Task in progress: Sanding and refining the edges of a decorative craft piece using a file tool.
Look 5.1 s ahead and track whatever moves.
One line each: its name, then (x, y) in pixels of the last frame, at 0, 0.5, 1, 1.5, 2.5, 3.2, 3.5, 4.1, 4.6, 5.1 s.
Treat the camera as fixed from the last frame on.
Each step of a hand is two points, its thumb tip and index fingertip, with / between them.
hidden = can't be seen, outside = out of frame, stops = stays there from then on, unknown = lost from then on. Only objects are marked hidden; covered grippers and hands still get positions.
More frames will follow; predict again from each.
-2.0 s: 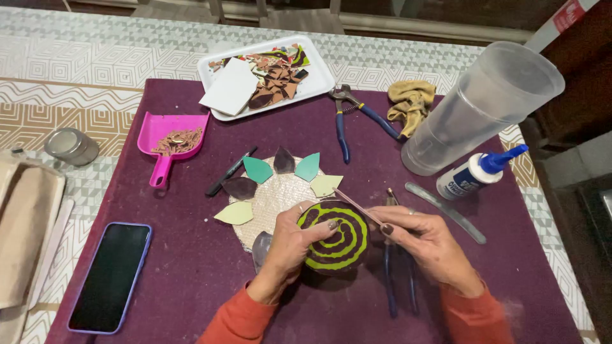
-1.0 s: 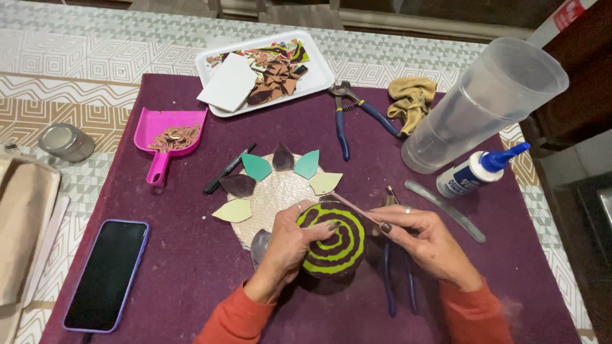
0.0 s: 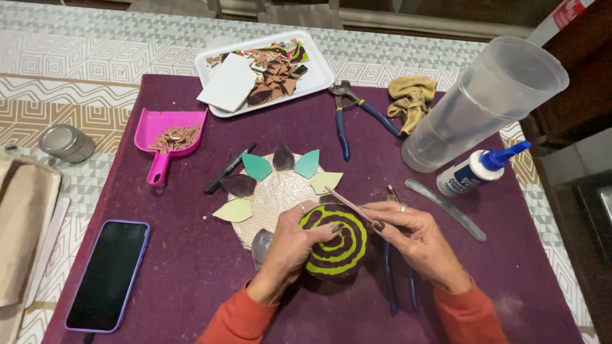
round dark tile with green spiral: (332, 241) (328, 240) (330, 239) (337, 244) (330, 237) (323, 232) (326, 237) (326, 235) (325, 232) (319, 228)
pale pink nail file: (356, 208) (359, 212) (362, 211) (356, 208) (366, 207) (365, 204) (368, 197) (348, 200) stops
left hand: (333, 230)/(334, 212) (331, 227)/(330, 209) (333, 228)/(333, 210) (338, 234)/(339, 219) (331, 226)/(330, 208) (322, 221)/(320, 204) (327, 225)/(326, 209) (327, 225)/(326, 210) (326, 222)/(325, 208) (319, 217)/(318, 202)
right hand: (375, 226)/(361, 213) (382, 234)/(366, 219) (385, 233)/(369, 219) (377, 231)/(362, 214) (386, 217)/(367, 200) (386, 211)/(367, 195) (377, 222)/(389, 183) (376, 223)/(364, 205) stops

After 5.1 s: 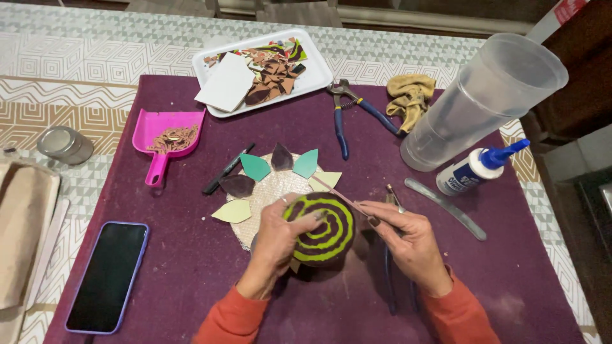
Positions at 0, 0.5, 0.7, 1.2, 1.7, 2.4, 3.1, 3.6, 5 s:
round dark tile with green spiral: (318, 228) (329, 239) (319, 229) (319, 230) (300, 215) (320, 226) (330, 231) (338, 233) (327, 232)
pale pink nail file: (345, 200) (341, 201) (346, 200) (347, 202) (366, 202) (372, 198) (359, 208) (351, 217) (386, 200)
left hand: (317, 218)/(317, 203) (330, 231)/(330, 212) (320, 216)/(319, 204) (320, 219)/(317, 205) (296, 203)/(293, 188) (320, 220)/(321, 209) (331, 231)/(334, 217) (342, 233)/(348, 215) (330, 231)/(332, 220)
right hand: (375, 224)/(362, 208) (372, 227)/(358, 210) (373, 226)/(360, 209) (376, 227)/(363, 212) (397, 224)/(382, 209) (391, 214)/(382, 200) (387, 226)/(373, 210) (381, 233)/(368, 219) (418, 216)/(404, 203)

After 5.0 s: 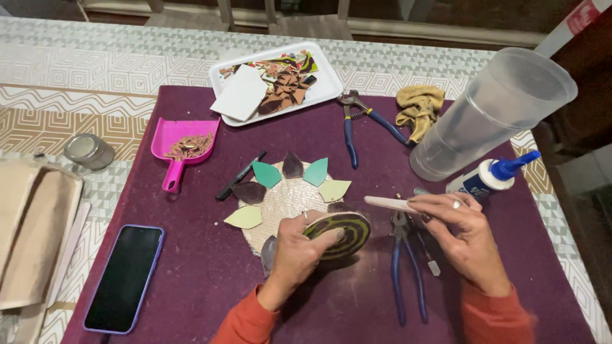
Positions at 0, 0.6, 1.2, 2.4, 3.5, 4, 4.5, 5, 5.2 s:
round dark tile with green spiral: (337, 236) (349, 248) (351, 248) (338, 226) (349, 249) (338, 241) (342, 247) (347, 243) (347, 249)
pale pink nail file: (395, 204) (368, 222) (353, 229) (384, 201) (368, 225) (384, 209) (365, 221) (361, 225) (345, 236)
left hand: (339, 234)/(342, 223) (351, 246)/(352, 235) (356, 245)/(357, 235) (336, 226)/(345, 211) (348, 242)/(353, 234) (335, 231)/(341, 225) (342, 241)/(350, 229) (344, 242)/(350, 229) (350, 254)/(358, 235)
right hand: (427, 222)/(413, 208) (396, 237)/(385, 223) (385, 241)/(369, 229) (407, 220)/(398, 202) (395, 240)/(383, 227) (411, 224)/(400, 210) (393, 238)/(379, 224) (390, 240)/(378, 226) (379, 249)/(366, 235)

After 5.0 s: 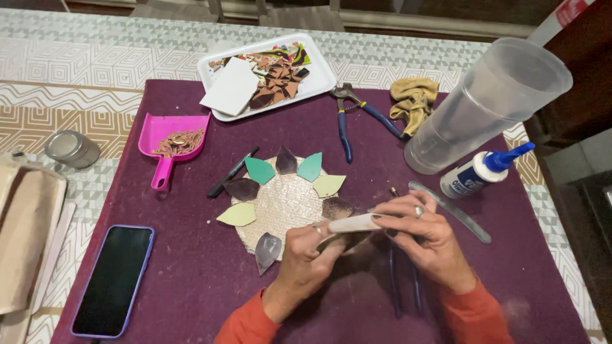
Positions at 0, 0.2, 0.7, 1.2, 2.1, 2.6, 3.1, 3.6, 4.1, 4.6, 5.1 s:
round dark tile with green spiral: (346, 241) (346, 248) (331, 233) (333, 232) (351, 226) (349, 232) (348, 232) (348, 233) (349, 235) (355, 238) (352, 239)
pale pink nail file: (361, 223) (344, 234) (392, 197) (394, 195) (410, 202) (386, 217) (377, 221) (380, 221) (380, 223) (383, 220) (406, 188)
left hand: (343, 240)/(349, 227) (349, 252)/(358, 232) (330, 225)/(336, 216) (324, 213)/(325, 204) (344, 242)/(355, 213) (340, 243)/(361, 216) (344, 239)/(360, 216) (349, 240)/(357, 219) (345, 242)/(359, 222) (346, 249)/(369, 226) (348, 233)/(344, 211)
right hand: (390, 238)/(377, 224) (379, 246)/(365, 232) (421, 218)/(409, 198) (403, 210)/(387, 202) (429, 199)/(412, 183) (399, 213)/(416, 205) (391, 216)/(408, 207) (394, 215)/(415, 208) (395, 216)/(411, 212) (400, 212)/(415, 212) (425, 202)/(418, 204)

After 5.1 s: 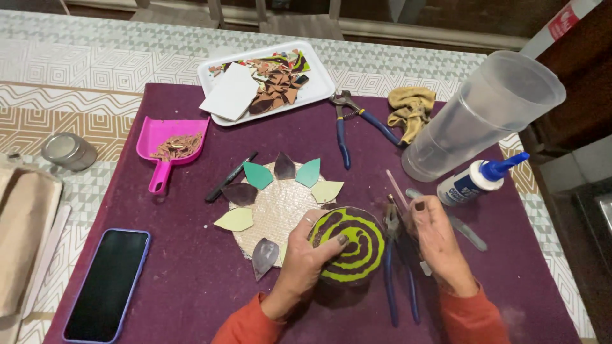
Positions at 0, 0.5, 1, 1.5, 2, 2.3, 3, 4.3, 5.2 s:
round dark tile with green spiral: (347, 246) (336, 242) (335, 241) (338, 253) (339, 259) (337, 258) (325, 251) (321, 245) (337, 259)
pale pink nail file: (400, 195) (372, 210) (372, 213) (361, 222) (355, 223) (354, 223) (357, 224) (370, 219) (354, 223)
left hand: (343, 240)/(339, 218) (334, 236)/(336, 217) (335, 233)/(333, 213) (337, 245)/(338, 223) (338, 250)/(341, 227) (336, 250)/(340, 228) (327, 243)/(331, 219) (320, 237)/(322, 213) (338, 251)/(340, 230)
right hand: (418, 208)/(411, 211) (389, 229)/(375, 214) (395, 228)/(379, 216) (382, 238)/(367, 225) (378, 241)/(361, 230) (376, 241)/(360, 229) (380, 238)/(365, 228) (392, 235)/(376, 224) (374, 243)/(359, 228)

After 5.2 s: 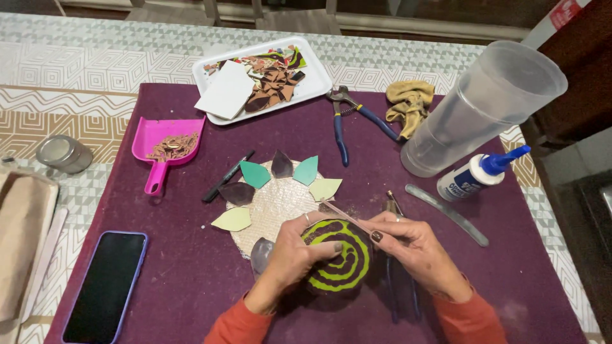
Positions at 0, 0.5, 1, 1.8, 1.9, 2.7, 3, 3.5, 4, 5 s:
round dark tile with green spiral: (336, 256) (321, 238) (305, 221) (309, 213) (318, 215) (339, 251) (336, 258) (340, 267) (336, 266) (333, 266)
pale pink nail file: (352, 220) (352, 211) (350, 209) (366, 196) (372, 206) (376, 203) (361, 224) (350, 229) (351, 230) (345, 228)
left hand: (336, 248)/(338, 226) (319, 228)/(319, 204) (303, 209)/(298, 188) (299, 207)/(290, 188) (305, 209)/(299, 190) (338, 235)/(343, 229) (337, 239)/(346, 224) (340, 252)/(347, 242) stops
right hand: (373, 240)/(357, 224) (374, 234)/(359, 219) (371, 232)/(356, 217) (372, 228)/(369, 201) (362, 233)/(360, 203) (391, 223)/(374, 201) (383, 237)/(367, 225) (374, 242)/(357, 232) (376, 243)/(359, 234) (370, 244)/(353, 232)

